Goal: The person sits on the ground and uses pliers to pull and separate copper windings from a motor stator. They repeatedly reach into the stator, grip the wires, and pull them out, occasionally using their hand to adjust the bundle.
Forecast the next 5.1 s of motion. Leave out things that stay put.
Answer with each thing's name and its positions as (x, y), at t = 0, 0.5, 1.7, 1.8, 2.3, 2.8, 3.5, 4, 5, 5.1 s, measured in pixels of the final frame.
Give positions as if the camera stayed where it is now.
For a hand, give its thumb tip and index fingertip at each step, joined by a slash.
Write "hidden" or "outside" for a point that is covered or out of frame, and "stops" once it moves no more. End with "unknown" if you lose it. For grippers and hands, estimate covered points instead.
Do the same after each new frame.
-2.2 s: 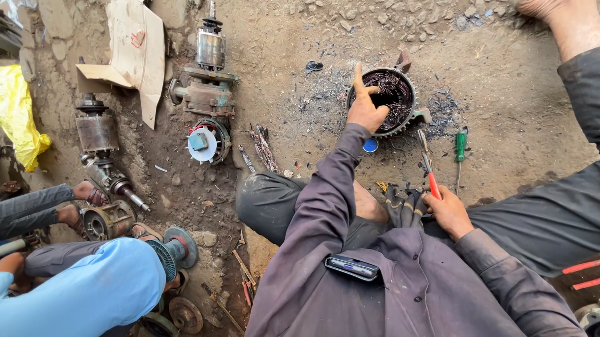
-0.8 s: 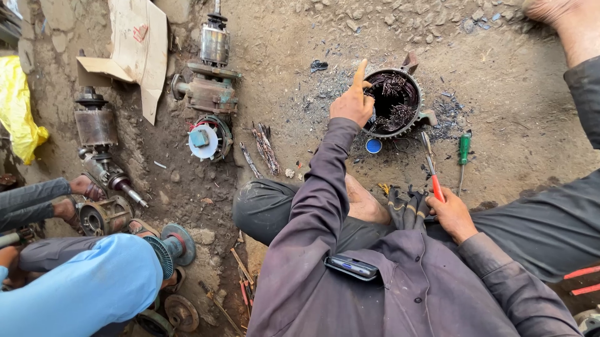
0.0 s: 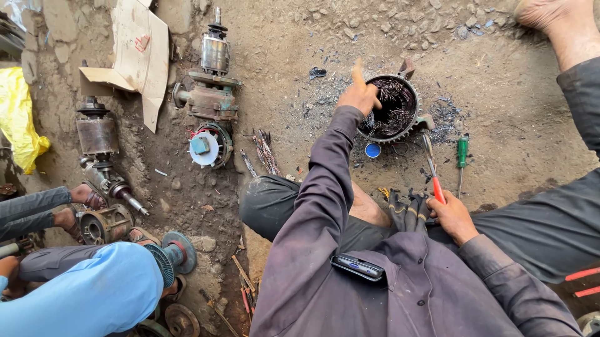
red-handled pliers: (434, 174) (432, 174) (426, 177) (426, 175) (427, 173) (427, 174) (425, 172) (428, 170) (409, 134) (410, 129)
left hand: (374, 89)/(354, 59) (371, 87)/(371, 84) (365, 92)/(364, 59) (374, 87)/(378, 53) (380, 86)/(377, 54) (374, 86)/(367, 44) (363, 104)/(356, 56) (375, 103)/(365, 57) (358, 95)/(354, 73) (362, 94)/(360, 73)
right hand: (429, 200)/(431, 198) (428, 200)/(430, 194) (424, 203)/(434, 191) (424, 202)/(434, 191) (424, 199)/(434, 188) (424, 199)/(435, 188) (423, 198)/(434, 186) (425, 197)/(435, 186) (411, 156)/(412, 159) (411, 151)/(413, 155)

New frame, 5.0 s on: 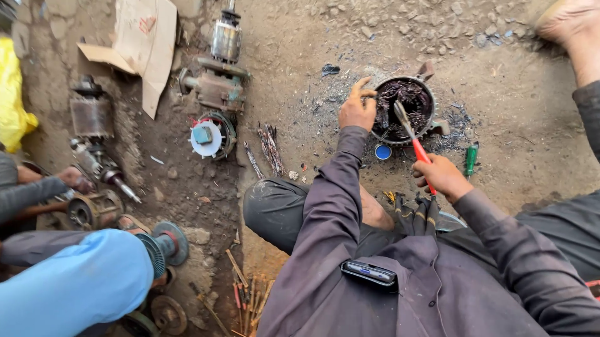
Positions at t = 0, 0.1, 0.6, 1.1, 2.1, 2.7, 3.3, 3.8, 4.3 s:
red-handled pliers: (414, 142) (416, 138) (421, 132) (424, 134) (443, 176) stops
left hand: (368, 100)/(366, 78) (373, 100)/(372, 78) (383, 93)/(379, 74) (385, 91)/(384, 73) (386, 99)/(389, 78) (386, 99)/(386, 72) (394, 98)/(378, 70) (383, 88)/(385, 76) (383, 94)/(375, 69)
right hand: (415, 165)/(416, 167) (416, 160)/(417, 163) (417, 157)/(421, 155) (417, 148)/(423, 163) (438, 200)/(447, 195) (437, 198)/(446, 195) (436, 199)/(443, 197) (439, 202)/(450, 193) (439, 200)/(450, 191)

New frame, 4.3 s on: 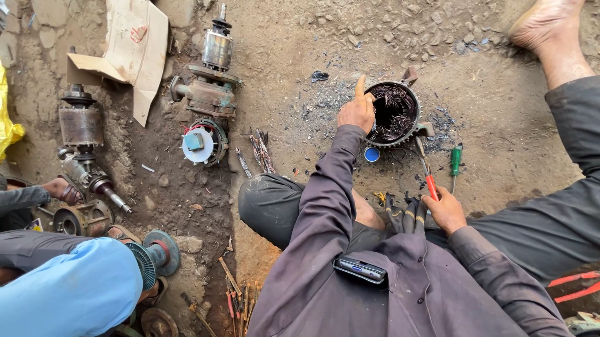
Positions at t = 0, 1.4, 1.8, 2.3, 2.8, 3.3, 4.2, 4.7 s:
red-handled pliers: (427, 172) (409, 133) (412, 132) (410, 128) (408, 126) stops
left hand: (368, 95)/(359, 72) (342, 99)/(332, 87) (344, 97)/(334, 85) (347, 98)/(336, 85) (347, 97)/(338, 86) (350, 97)/(339, 85) (383, 126)/(381, 124) (431, 124)/(437, 140)
right hand: (425, 197)/(435, 188) (407, 151)/(412, 155) (409, 151)/(414, 154) (409, 148)/(421, 153) (407, 143)/(422, 150) (404, 139)/(420, 146) (406, 142)/(413, 146) (424, 148)/(429, 149)

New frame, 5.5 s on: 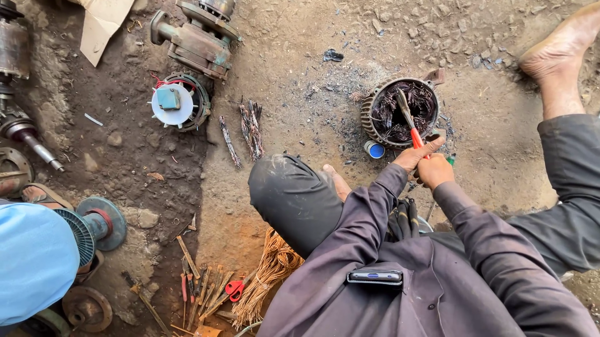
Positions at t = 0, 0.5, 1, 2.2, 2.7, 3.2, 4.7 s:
red-handled pliers: (413, 130) (412, 133) (409, 163) (390, 170) (388, 173) (387, 170) (457, 166)
left hand: (442, 139)/(434, 157) (444, 144)/(432, 156) (402, 114)/(383, 104) (369, 111)/(371, 100) (387, 112)/(380, 94) (388, 118)/(395, 102) (374, 122)/(367, 110)
right hand: (422, 160)/(417, 169) (418, 158)/(421, 164) (408, 191)/(404, 182) (397, 196)/(401, 185) (395, 198)/(398, 186) (391, 198)/(391, 192) (437, 178)/(430, 180)

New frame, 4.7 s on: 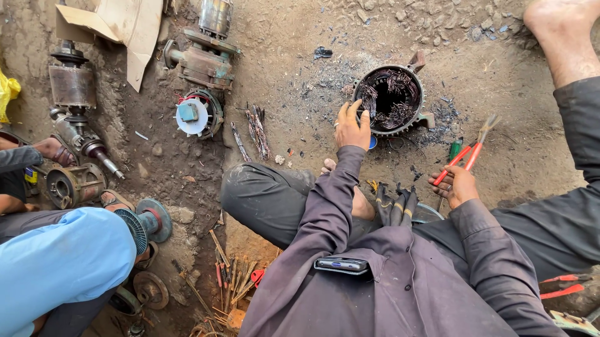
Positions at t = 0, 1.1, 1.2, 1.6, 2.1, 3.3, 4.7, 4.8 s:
red-handled pliers: (471, 150) (470, 149) (470, 149) (468, 149) (469, 149) (442, 138) (446, 159) (444, 156)
motor stator with copper windings: (388, 99) (388, 99) (388, 99) (388, 99) (388, 99) (391, 99) (404, 128) (401, 126)
left hand: (365, 113)/(358, 101) (346, 107)/(340, 100) (346, 107)/(341, 99) (347, 108)/(344, 99) (348, 108)/(346, 100) (371, 59)/(368, 53) (395, 96)/(394, 84) (381, 93)/(378, 85)
right hand: (448, 165)/(442, 168) (450, 163)/(443, 167) (450, 163)/(442, 168) (449, 163)/(441, 168) (449, 163)/(440, 169) (433, 139)/(452, 125) (433, 162)/(429, 158) (443, 169)/(433, 167)

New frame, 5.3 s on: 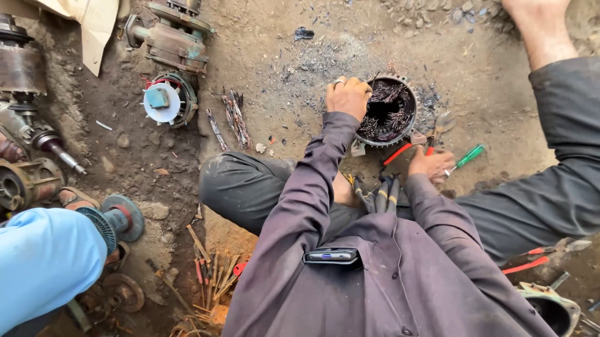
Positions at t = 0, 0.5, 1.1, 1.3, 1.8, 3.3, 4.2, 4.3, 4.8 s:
red-handled pliers: (426, 140) (427, 146) (433, 145) (422, 146) (429, 142) (393, 139) (399, 129) stops
right hand: (430, 148)/(436, 150) (422, 144)/(419, 144) (443, 170)/(448, 162) (432, 149)/(425, 153) (420, 142)/(427, 152) (392, 169)/(392, 149) (395, 148)/(402, 145) (398, 144)/(410, 148) (397, 140)/(400, 150)

